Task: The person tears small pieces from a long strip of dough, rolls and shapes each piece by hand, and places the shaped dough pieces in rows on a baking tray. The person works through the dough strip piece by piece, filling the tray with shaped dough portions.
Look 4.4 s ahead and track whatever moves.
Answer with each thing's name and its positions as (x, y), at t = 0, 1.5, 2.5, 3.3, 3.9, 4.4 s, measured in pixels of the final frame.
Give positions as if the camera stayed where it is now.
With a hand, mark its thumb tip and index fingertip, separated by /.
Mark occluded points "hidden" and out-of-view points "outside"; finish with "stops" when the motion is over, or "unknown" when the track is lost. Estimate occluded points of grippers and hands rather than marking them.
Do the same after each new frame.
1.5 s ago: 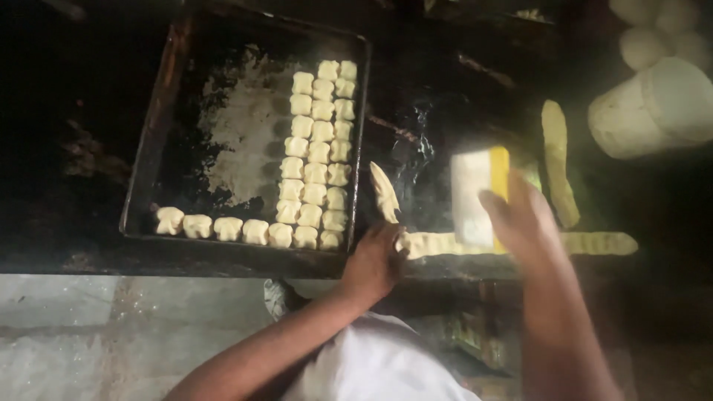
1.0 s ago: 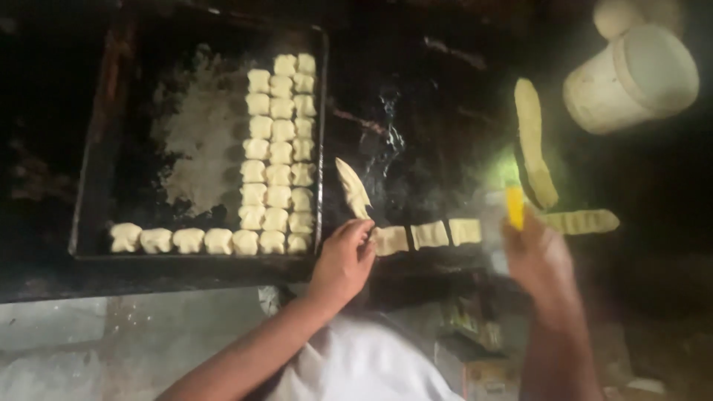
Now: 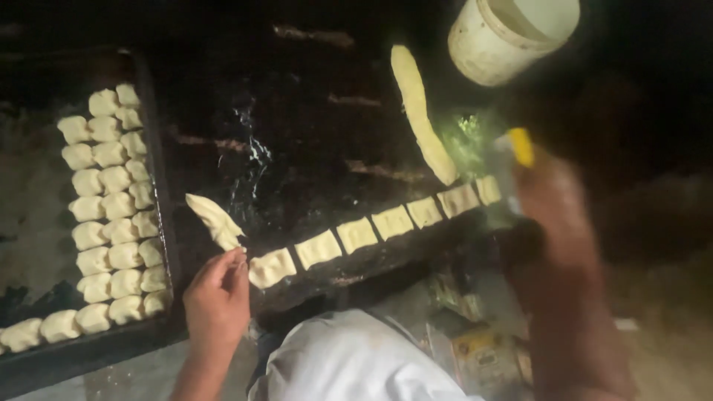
dough scraper with yellow handle: (513, 165) (323, 135) stops
small square dough piece: (272, 267) (199, 196) (271, 226) (337, 238) (292, 251) (270, 221)
left hand: (242, 262)/(237, 249) (197, 209)/(188, 199) (274, 236)/(292, 226) (332, 267)/(322, 236) (286, 250)/(295, 242) (139, 275)/(135, 243)
right hand: (521, 162)/(531, 154) (237, 258)/(228, 247) (292, 245)/(288, 225) (340, 239)/(344, 221) (292, 251)/(274, 240) (274, 214)/(276, 205)

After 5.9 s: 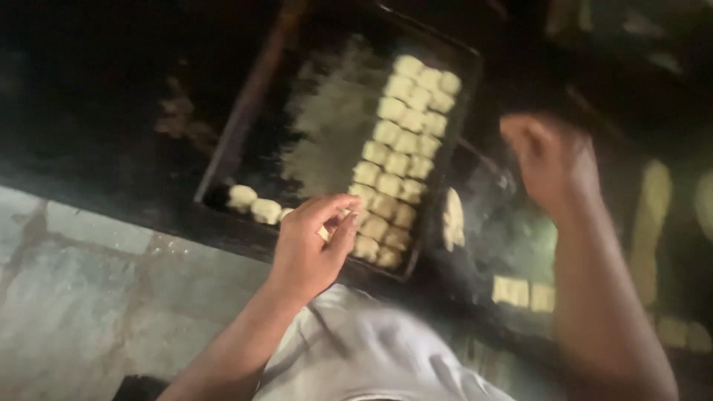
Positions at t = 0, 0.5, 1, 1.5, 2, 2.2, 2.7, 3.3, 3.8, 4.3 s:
small square dough piece: (510, 291) (478, 300) (473, 178) (455, 201) (499, 246) (514, 253) (508, 275) (515, 286) (470, 247) (497, 254)
left hand: (356, 217)/(358, 200) (484, 302)/(487, 273) (489, 206)/(492, 191) (474, 216)/(474, 211) (528, 284)/(539, 265) (536, 288)/(543, 283) (540, 289)/(544, 284) (536, 317)/(519, 317) (483, 270)/(468, 263) (510, 275)/(514, 251)
right hand: (505, 130)/(502, 120) (506, 307)/(509, 295) (453, 234)/(453, 218) (463, 269)/(462, 257) (539, 257)/(543, 239) (542, 275)/(541, 257) (532, 309)/(546, 301) (535, 303)/(540, 286) (557, 263)/(562, 252) (515, 271)/(524, 263)

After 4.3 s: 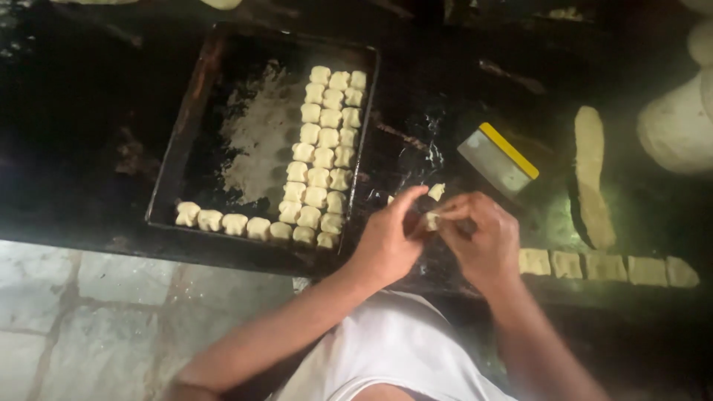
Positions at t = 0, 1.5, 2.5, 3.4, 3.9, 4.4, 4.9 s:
small square dough piece: (431, 221) (423, 225) (335, 60) stops
small square dough piece: (490, 257) (490, 257) (490, 257) (390, 179) (396, 192) (432, 218) (449, 221)
left hand: (426, 231)/(424, 208) (274, 210)/(272, 189) (303, 200)/(307, 177) (390, 193)/(388, 173) (396, 198)/(398, 191) (435, 226)/(439, 218) (451, 225)/(449, 217)
right hand: (437, 229)/(440, 218) (415, 230)/(414, 212) (497, 186)/(495, 173) (409, 226)/(406, 212) (436, 259)/(423, 245) (441, 217)/(444, 200) (458, 223)/(461, 210)

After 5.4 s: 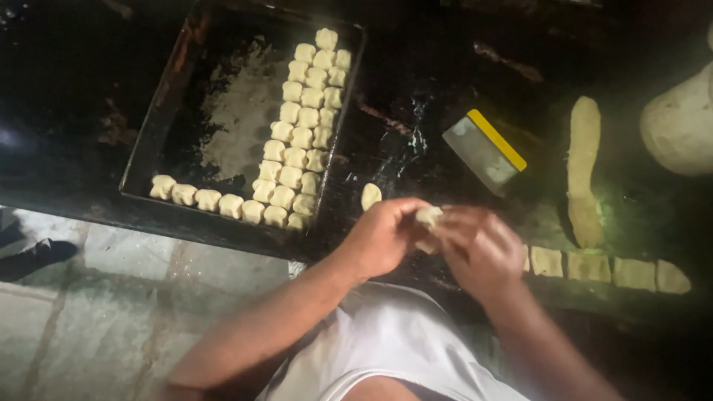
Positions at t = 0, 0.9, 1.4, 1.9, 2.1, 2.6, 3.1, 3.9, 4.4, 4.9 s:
small square dough piece: (429, 223) (382, 195) (422, 215) (430, 224) (429, 223) (246, 175) (240, 183) (233, 184) stops
small square dough piece: (525, 258) (525, 258) (525, 258) (525, 258) (525, 258) (525, 258) (525, 258) (475, 261) (333, 169) (364, 178)
short tapered dough scrap: (371, 196) (371, 196) (371, 196) (371, 196) (371, 196) (371, 196) (371, 196) (371, 196) (363, 198) (382, 208)
left hand: (428, 235)/(439, 219) (378, 189)/(383, 177) (414, 217)/(411, 204) (361, 191)/(365, 162) (275, 175)/(278, 152) (180, 162)/(174, 143) (234, 188)/(241, 180) (351, 221)/(357, 198) (334, 176)/(338, 155) (364, 187)/(369, 175)
right hand: (434, 226)/(441, 219) (397, 237)/(405, 200) (428, 214)/(425, 200) (445, 213)/(444, 207) (431, 227)/(436, 211) (254, 187)/(255, 164) (321, 170)/(317, 144) (485, 269)/(490, 257) (371, 219)/(368, 203) (385, 231)/(378, 219)

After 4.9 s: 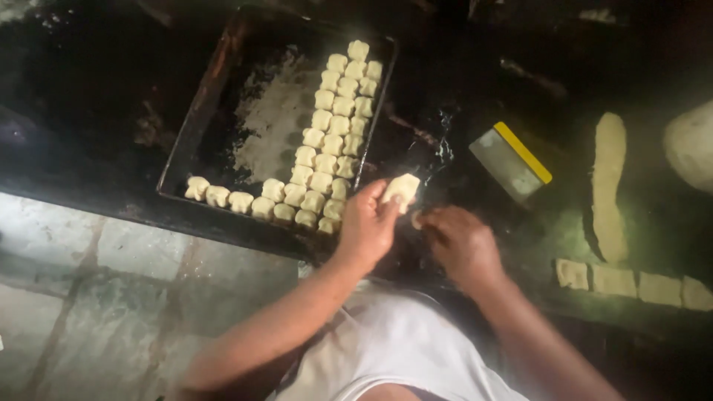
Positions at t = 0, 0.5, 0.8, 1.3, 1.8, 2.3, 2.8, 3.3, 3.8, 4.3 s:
small square dough piece: (401, 190) (424, 210) (442, 219) (443, 232) (464, 252) (425, 246) (389, 217) (388, 203) (398, 217) (275, 174)
short tapered dough scrap: (418, 219) (444, 252) hidden hidden hidden hidden hidden hidden hidden hidden
left hand: (403, 199)/(408, 187) (425, 215)/(434, 203) (451, 237)/(450, 231) (445, 228)/(452, 219) (446, 255)/(430, 257) (422, 258)/(415, 236) (392, 226)/(400, 211) (390, 202)/(393, 188) (386, 224)/(383, 217) (239, 183)/(225, 156)
right hand: (422, 242)/(415, 231) (451, 268)/(446, 261) (454, 220)/(458, 205) (459, 254)/(464, 238) (498, 251)/(508, 244) (432, 241)/(430, 227) (405, 252)/(402, 241) (434, 243)/(436, 221) (400, 210)/(398, 207) (287, 183)/(287, 173)

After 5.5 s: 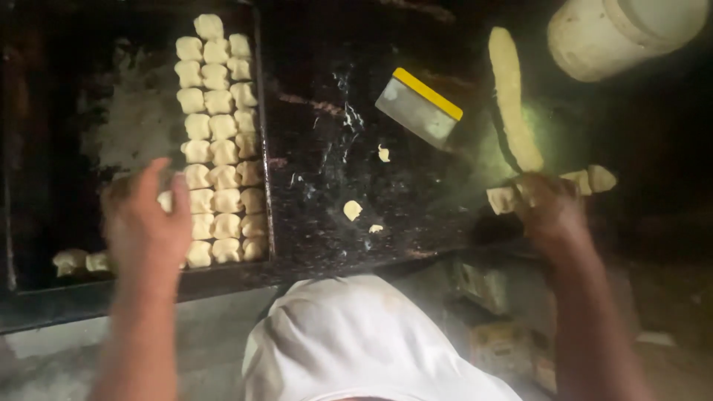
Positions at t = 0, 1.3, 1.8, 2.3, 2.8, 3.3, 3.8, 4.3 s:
small square dough piece: (504, 199) (292, 198) (320, 198) (349, 207) (363, 205) (347, 203) (377, 221) (382, 219)
long uncut dough strip: (510, 100) (510, 100) (510, 100) (510, 100) (510, 102) (503, 119) stops
left hand: (193, 182)/(185, 172) (296, 206)/(290, 200) (319, 203)/(319, 190) (355, 209)/(354, 196) (361, 207)/(362, 195) (344, 206)/(349, 195) (387, 238)/(390, 224) (379, 210)/(393, 205)
right hand: (525, 195)/(525, 178) (363, 189)/(358, 178) (442, 222)/(439, 211) (547, 171)/(547, 168) (505, 173)/(507, 167) (475, 260)/(475, 258) (387, 214)/(391, 201) (393, 244)/(397, 224)

